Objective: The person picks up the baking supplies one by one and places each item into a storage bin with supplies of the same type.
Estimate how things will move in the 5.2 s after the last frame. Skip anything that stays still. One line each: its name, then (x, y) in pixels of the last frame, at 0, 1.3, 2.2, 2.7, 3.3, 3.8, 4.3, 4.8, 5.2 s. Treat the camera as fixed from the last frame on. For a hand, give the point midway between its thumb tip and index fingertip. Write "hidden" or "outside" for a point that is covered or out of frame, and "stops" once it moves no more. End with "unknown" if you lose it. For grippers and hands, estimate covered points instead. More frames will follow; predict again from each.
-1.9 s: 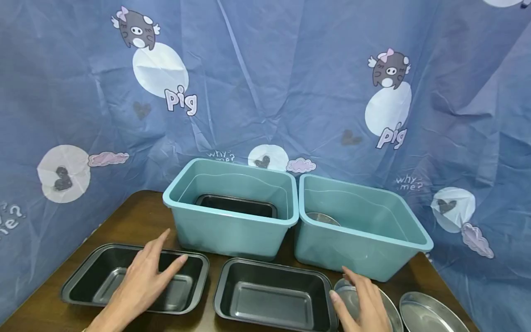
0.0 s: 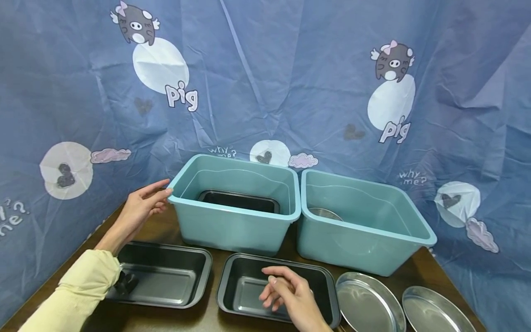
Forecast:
dark rectangular loaf pan: (144, 274) (144, 274) (144, 274) (144, 274) (144, 274) (142, 274) (144, 273) (150, 273) (156, 272)
right hand: (262, 268) (233, 272) (211, 277) (207, 280) (202, 279) (200, 288) (203, 269) (207, 262) (212, 261)

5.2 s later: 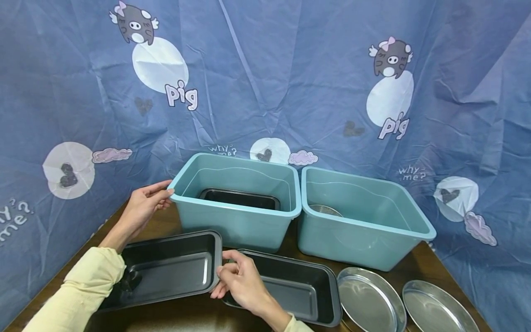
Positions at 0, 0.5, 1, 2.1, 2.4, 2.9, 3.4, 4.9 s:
dark rectangular loaf pan: (159, 269) (168, 264) (181, 260) (210, 255) (215, 254) (218, 250) (220, 244) (230, 212)
right hand: (214, 258) (225, 254) (237, 252) (264, 252) (269, 251) (276, 251) (281, 246) (291, 221)

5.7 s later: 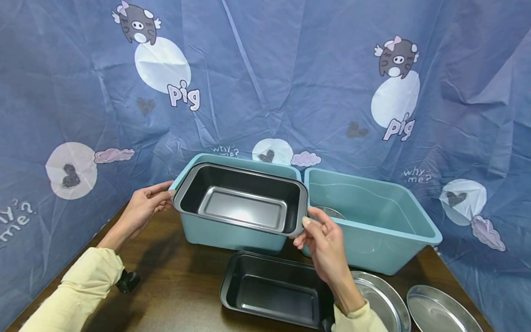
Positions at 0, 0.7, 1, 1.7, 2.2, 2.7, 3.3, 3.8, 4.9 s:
dark rectangular loaf pan: (241, 199) (246, 187) (246, 184) (246, 179) (247, 182) (257, 194) (239, 200) stops
right hand: (297, 211) (298, 202) (297, 197) (293, 189) (289, 185) (284, 185) (289, 193) (292, 210) (311, 235)

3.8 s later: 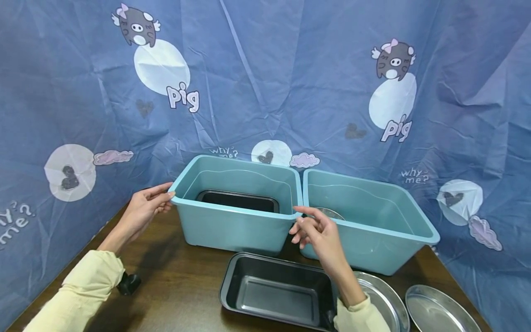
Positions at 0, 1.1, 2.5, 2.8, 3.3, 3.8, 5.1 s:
right hand: (291, 211) (310, 235) (334, 268) (339, 275) (341, 288) (340, 295) (331, 305)

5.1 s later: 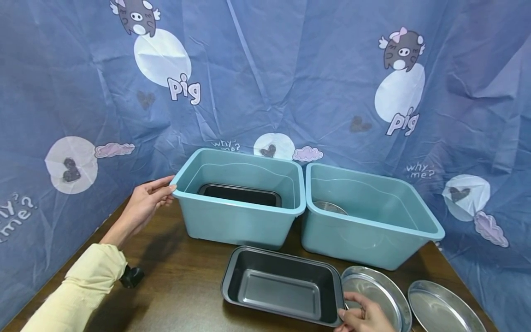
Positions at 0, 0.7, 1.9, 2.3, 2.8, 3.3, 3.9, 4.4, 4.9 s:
dark rectangular loaf pan: (282, 286) (283, 284) (288, 273) (290, 266) (290, 261) (290, 255) (291, 243) (290, 232) (287, 222)
right hand: (333, 300) (337, 290) (342, 281) (347, 275) (347, 270) (350, 265) (354, 256) (352, 245) (347, 235)

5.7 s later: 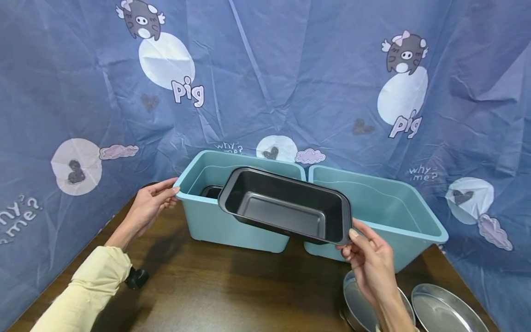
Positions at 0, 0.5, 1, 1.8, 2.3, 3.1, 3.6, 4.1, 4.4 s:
dark rectangular loaf pan: (285, 206) (281, 195) (278, 188) (269, 180) (260, 180) (257, 192) (244, 197) stops
right hand: (340, 220) (334, 210) (329, 202) (316, 192) (305, 186) (287, 183) (291, 184) (295, 189) (297, 192)

